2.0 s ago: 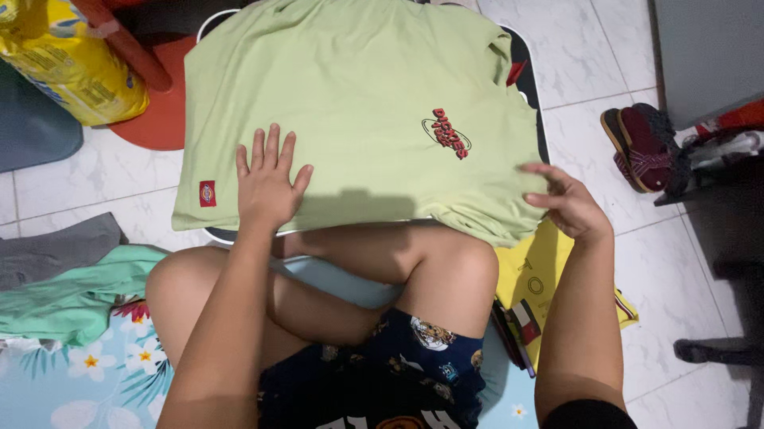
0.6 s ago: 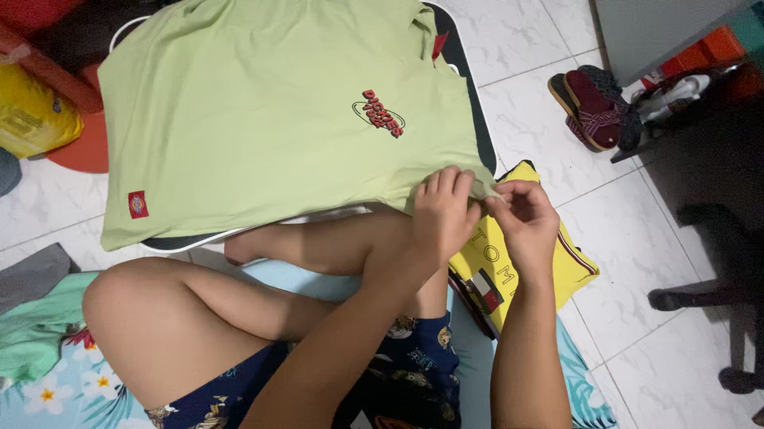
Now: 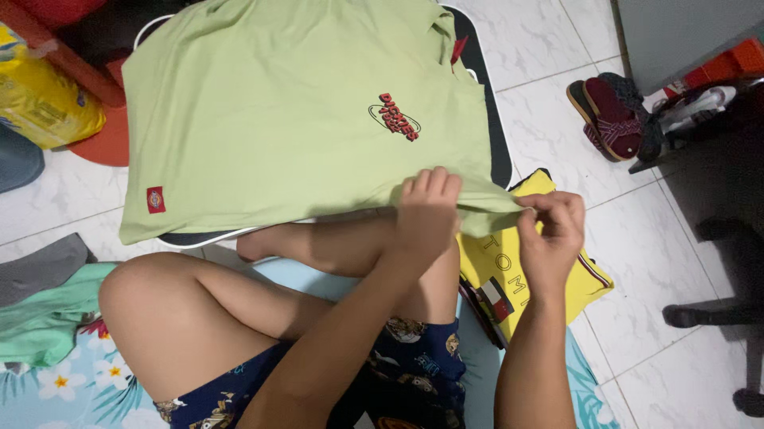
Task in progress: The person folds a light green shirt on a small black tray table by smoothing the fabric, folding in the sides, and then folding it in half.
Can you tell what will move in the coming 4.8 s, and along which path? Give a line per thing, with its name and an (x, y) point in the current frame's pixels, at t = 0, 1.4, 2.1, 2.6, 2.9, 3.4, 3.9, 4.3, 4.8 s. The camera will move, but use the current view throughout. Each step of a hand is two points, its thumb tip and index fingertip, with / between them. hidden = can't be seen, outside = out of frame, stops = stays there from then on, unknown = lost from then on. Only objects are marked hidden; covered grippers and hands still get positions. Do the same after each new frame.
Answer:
light green T-shirt: (310, 117) (311, 111) (336, 119) (316, 117) (316, 117) (324, 111) stops
left hand: (450, 210)/(454, 187) (442, 230)/(443, 198) (257, 182)/(217, 152) (316, 172)/(295, 139) (185, 173)/(148, 148) (166, 195)/(128, 190) (152, 188)/(119, 157) (259, 158)/(234, 125) (258, 161)/(232, 128)
right hand: (526, 208)/(523, 202) (536, 226)/(532, 222) (504, 153)/(512, 157) (315, 163)/(312, 130) (306, 163)/(309, 129) (312, 158)/(316, 124) (312, 159)/(317, 123) (383, 162)/(388, 128) (398, 142)/(403, 109)

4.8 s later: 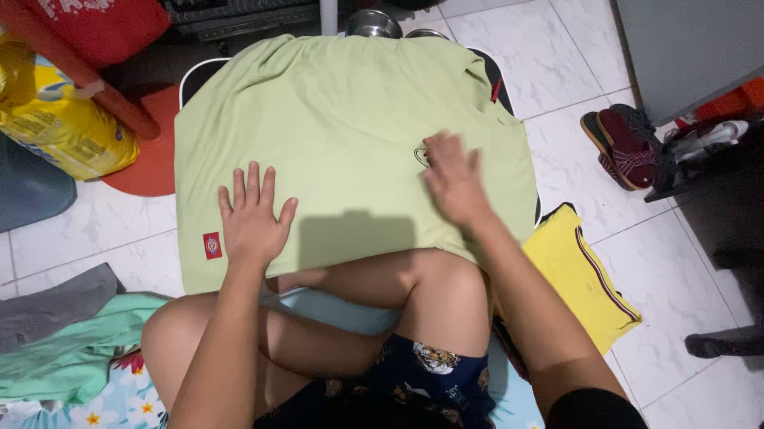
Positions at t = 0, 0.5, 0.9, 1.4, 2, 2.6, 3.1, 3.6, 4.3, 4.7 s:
light green T-shirt: (356, 149) (356, 149) (360, 156) (360, 190) (345, 176) (348, 176) (337, 172) (350, 189) (357, 193) (358, 199)
left hand: (293, 200)/(268, 168) (293, 202)/(265, 169) (278, 196)/(261, 173) (288, 184)/(258, 153) (288, 183)/(257, 152) (290, 68)/(291, 53) (284, 98)/(288, 84) (262, 204)/(258, 188) (234, 186)/(241, 177) (243, 198)/(234, 200)
right hand: (429, 176)/(433, 143) (460, 155)/(475, 125) (453, 125)/(455, 109) (432, 54)/(451, 60) (456, 127)/(453, 132) (395, 121)/(419, 116) (477, 79)/(480, 80) (478, 189)/(479, 174) (486, 199)/(482, 182) (505, 195)/(501, 182)

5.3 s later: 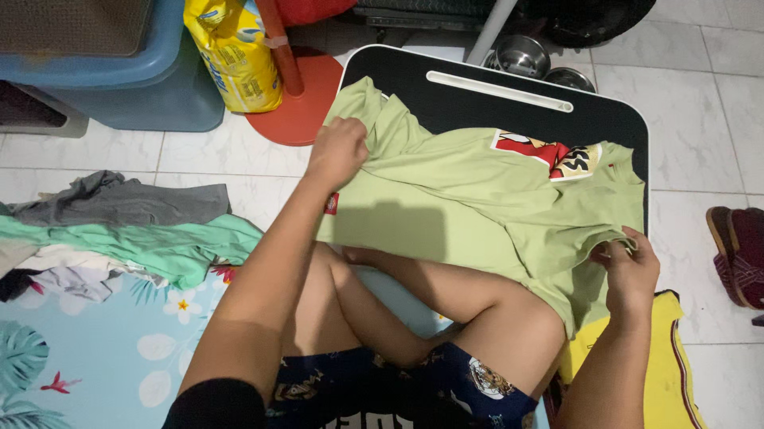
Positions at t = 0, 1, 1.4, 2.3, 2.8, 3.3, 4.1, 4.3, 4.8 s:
light green T-shirt: (470, 200) (463, 145) (446, 185) (444, 196) (448, 194) (445, 193) (471, 158) (471, 153) (477, 159)
left hand: (360, 148)/(360, 144) outside (352, 118)/(341, 95) (364, 131)/(342, 103) (366, 128)/(345, 101) (365, 128)/(345, 100) (315, 151)/(309, 162) (325, 160)/(301, 159) (333, 163)/(311, 160)
right hand: (611, 239)/(612, 227) (718, 45)/(705, 46) (616, 157)/(631, 152) (628, 140)/(628, 118) (659, 124)/(656, 95) (639, 136)/(652, 120) (643, 221)/(670, 216) (650, 224)/(678, 216) (640, 243)/(628, 232)

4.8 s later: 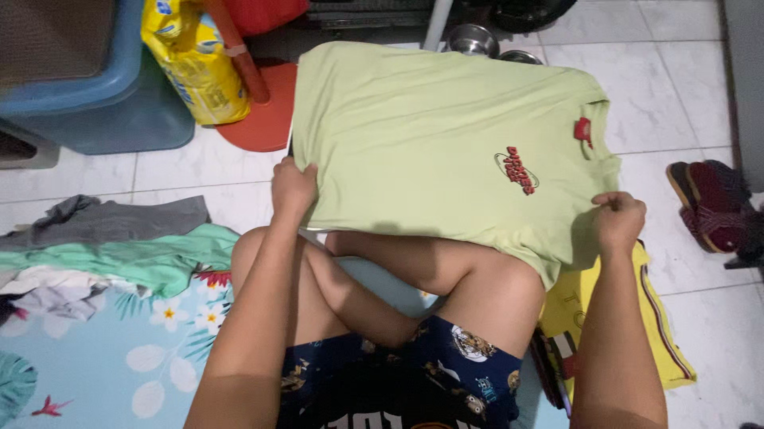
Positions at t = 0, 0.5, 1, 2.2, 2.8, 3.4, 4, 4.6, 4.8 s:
light green T-shirt: (451, 149) (447, 149) (449, 155) (450, 156) (436, 148) (440, 148) (440, 148) (434, 146) (449, 122)
left hand: (314, 168)/(292, 168) (299, 175)/(279, 168) (299, 184)/(293, 151) (349, 182)/(347, 181) (349, 202)/(338, 190) (359, 135)/(338, 107) stops
right hand: (611, 210)/(599, 200) (610, 222)/(606, 211) (598, 227)/(606, 212) (603, 228)/(611, 214) (596, 225)/(605, 211) (487, 143)/(504, 121) (423, 137)/(430, 111) (581, 116)/(593, 118) (574, 97)/(589, 81)

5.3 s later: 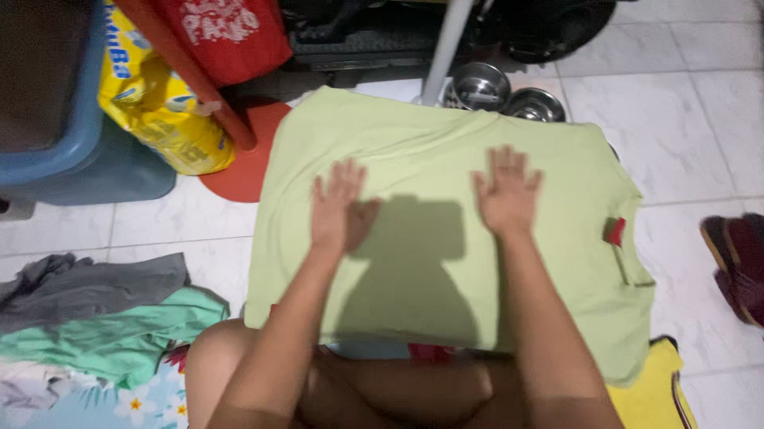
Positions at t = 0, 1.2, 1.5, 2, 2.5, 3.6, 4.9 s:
left hand: (376, 204)/(360, 167) (296, 82)/(305, 82) (291, 86)/(298, 69) (300, 115)/(285, 90) (440, 174)/(436, 139) (373, 194)/(352, 159) (407, 243)/(405, 213)
right hand: (475, 174)/(494, 147) (495, 180)/(517, 156) (494, 180)/(516, 156) (493, 182)/(514, 158) (492, 179)/(514, 156) (397, 194)/(398, 165) (444, 243)/(456, 212)

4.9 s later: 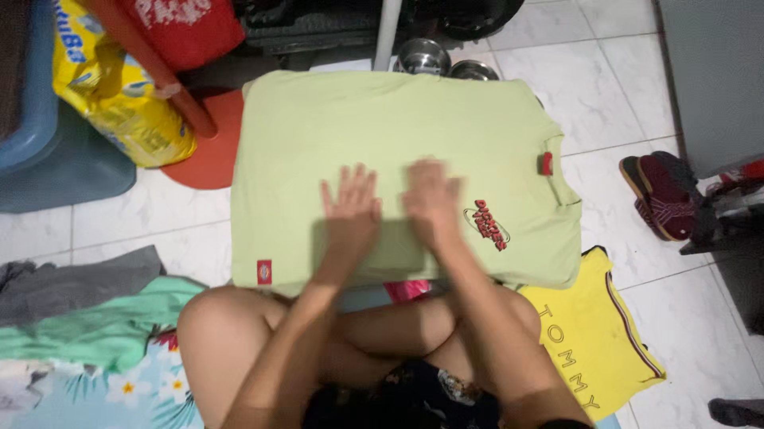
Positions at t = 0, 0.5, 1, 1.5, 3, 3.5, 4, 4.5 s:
light green T-shirt: (403, 181) (403, 181) (403, 181) (403, 181) (398, 190) (403, 195) (414, 203) (442, 244)
left hand: (375, 202)/(370, 174) (291, 215)/(262, 187) (311, 219)/(297, 190) (314, 223)/(289, 193) (270, 269)/(236, 243) (260, 288)/(243, 289) (216, 227)/(231, 213) (57, 212)/(73, 198)
right hand: (409, 199)/(416, 168) (429, 201)/(445, 174) (459, 211)/(475, 189) (417, 217)/(427, 185) (560, 238)/(583, 237) (560, 256)/(575, 275) (659, 212)/(649, 192) outside

